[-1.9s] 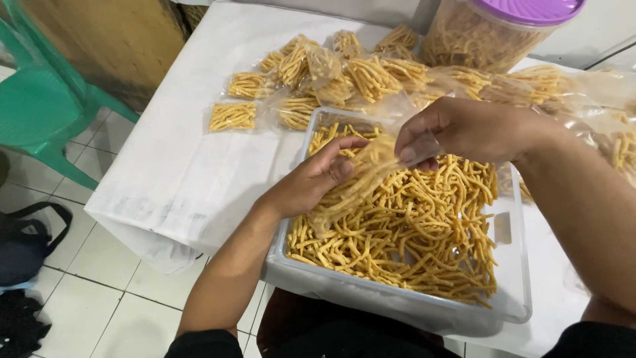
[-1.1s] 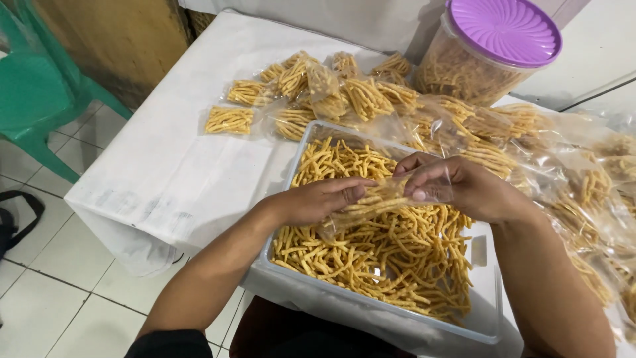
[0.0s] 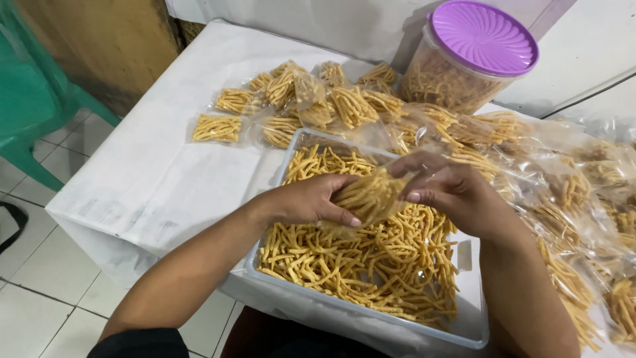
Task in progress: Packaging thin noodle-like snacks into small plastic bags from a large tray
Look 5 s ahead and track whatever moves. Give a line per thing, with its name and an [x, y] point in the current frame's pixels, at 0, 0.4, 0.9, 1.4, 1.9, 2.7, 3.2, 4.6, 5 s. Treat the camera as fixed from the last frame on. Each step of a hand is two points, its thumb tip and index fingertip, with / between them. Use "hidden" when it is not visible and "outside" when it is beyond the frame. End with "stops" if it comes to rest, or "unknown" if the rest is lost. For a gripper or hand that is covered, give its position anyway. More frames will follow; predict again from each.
clear bag of snack sticks: [374, 195] [368, 193] [364, 196] [375, 141] [385, 134] [383, 173] [380, 175] [365, 180] [355, 166]
pinch of yellow snack sticks: hidden hidden hidden hidden hidden [500, 143] [462, 123] hidden hidden
left hand: [361, 227]/[372, 203] [364, 221]/[373, 196] [367, 189]/[382, 178] [373, 166]/[376, 146] [382, 155]/[385, 137] [373, 199]/[382, 170] [368, 202]/[373, 177] [368, 176]/[373, 172] [355, 143]/[357, 144]
right hand: [399, 193]/[399, 201] [381, 203]/[373, 195] [397, 176]/[407, 187] [415, 218]/[409, 207] [414, 235]/[405, 229] [504, 150]/[516, 137] [466, 131]/[476, 125] [385, 174]/[398, 174] [367, 148]/[381, 138]

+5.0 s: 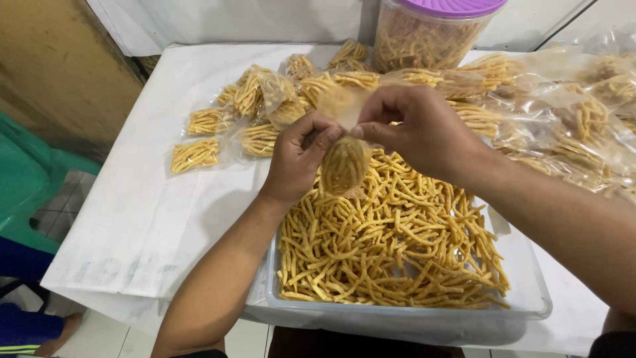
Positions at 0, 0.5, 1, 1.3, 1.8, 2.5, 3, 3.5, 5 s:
clear bag of snack sticks: [345, 157] [343, 116] [346, 110] [348, 106] [351, 111] [373, 156] [363, 162] [359, 165] [353, 149]
yellow snack stick: hidden hidden hidden hidden hidden [435, 116] [351, 156] hidden hidden
left hand: [337, 132]/[341, 131] [353, 159]/[350, 126] [349, 149]/[348, 116] [351, 148]/[348, 112] [349, 147]/[349, 119] [364, 182]/[369, 147] [365, 180]/[369, 156] [360, 182]/[366, 159] [357, 174]/[360, 137]
right hand: [353, 133]/[366, 118] [406, 143]/[395, 144] [400, 179]/[392, 177] [409, 178]/[404, 165] [396, 216]/[397, 207] [453, 111]/[454, 100] [367, 142]/[359, 141] [361, 140]/[356, 148] [410, 166]/[404, 167]

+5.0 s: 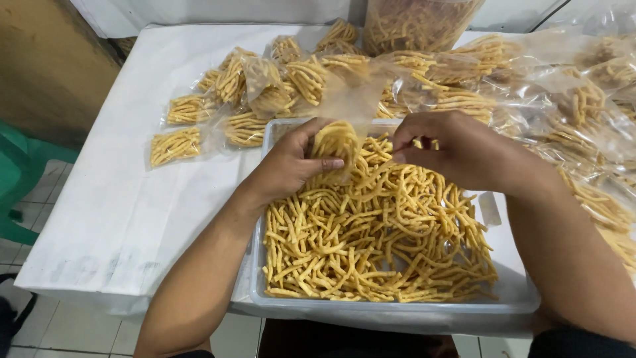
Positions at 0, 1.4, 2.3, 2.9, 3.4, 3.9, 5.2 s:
clear bag of snack sticks: [339, 139] [344, 153] [330, 141] [311, 125] [311, 143] [320, 149] [322, 156]
yellow snack stick: hidden [368, 132] [379, 93] [371, 87] hidden hidden hidden
left hand: [344, 166]/[347, 126] [343, 169]/[353, 146] [312, 160]/[343, 126] [276, 123]/[330, 124] [290, 132]/[337, 130] [305, 136]/[339, 133] [315, 128]/[317, 131]
right hand: [399, 158]/[393, 158] [379, 107]/[380, 113] [395, 49]/[383, 60] [406, 49]/[387, 47] [372, 123]/[359, 127] [356, 151]/[351, 142] [463, 116]/[476, 98]

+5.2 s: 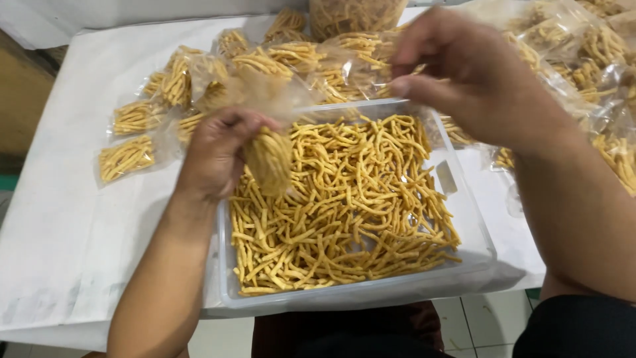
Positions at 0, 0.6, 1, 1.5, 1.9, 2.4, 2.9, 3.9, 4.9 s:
clear bag of snack sticks: [267, 149] [71, 109] [121, 66] [142, 85] [130, 91] [133, 90] [126, 86] stops
left hand: [257, 121]/[260, 124] [25, 99]/[34, 93] [75, 34]/[86, 40] [150, 94]/[152, 87] [157, 103]/[160, 101] [153, 104]/[159, 101] [170, 123]/[165, 118] [331, 269]/[332, 228] [277, 237]/[272, 215]
right hand: [391, 92]/[398, 73] [452, 125]/[457, 145] [448, 125]/[450, 155] [455, 144]/[465, 169] [464, 153]/[470, 170] [462, 153]/[471, 171] [472, 149]/[472, 159] [399, 235]/[380, 228] [453, 233]/[437, 239]

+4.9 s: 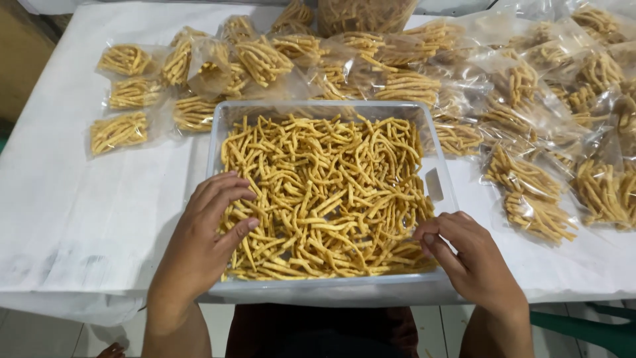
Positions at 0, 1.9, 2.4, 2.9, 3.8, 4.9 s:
green-printed pack of plastic bags: hidden hidden outside [360, 102] [381, 38] [348, 172]
left hand: [257, 220]/[255, 198] [265, 211]/[262, 182] [279, 205]/[269, 164] [365, 101]/[364, 83] [227, 31]/[328, 11] [365, 187]/[379, 174]

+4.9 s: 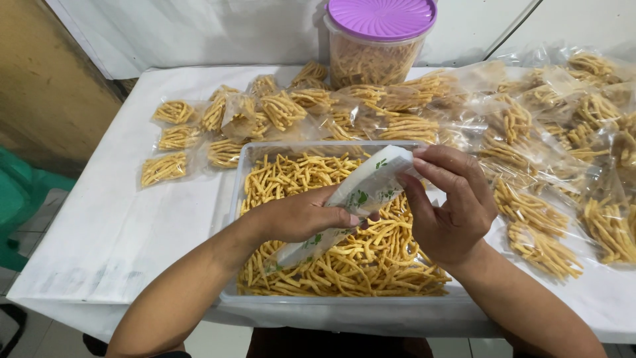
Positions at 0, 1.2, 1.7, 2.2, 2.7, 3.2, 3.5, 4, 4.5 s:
green-printed pack of plastic bags: [343, 207] [335, 206] [317, 217] [158, 173] [190, 240] [202, 229] [200, 222] stops
stack of empty clear bags: hidden [399, 156] [402, 164] [540, 153] [491, 261] [483, 269] [479, 260] stops
single empty clear bag: hidden hidden hidden hidden hidden hidden hidden [530, 235] [357, 153]
left hand: [357, 220]/[374, 210] [351, 211]/[370, 204] [345, 213]/[368, 197] [167, 160]/[188, 130] [180, 220]/[187, 204] [198, 213]/[179, 188] [209, 212]/[181, 187] [258, 196]/[244, 172] [340, 135]/[348, 120]
right hand: [405, 170]/[418, 165] [410, 157]/[418, 161] [418, 164]/[426, 139] [624, 205]/[617, 195] [526, 295]/[540, 285] [505, 299]/[509, 308] [503, 289]/[505, 312] [545, 249]/[541, 266] [378, 199]/[376, 217]

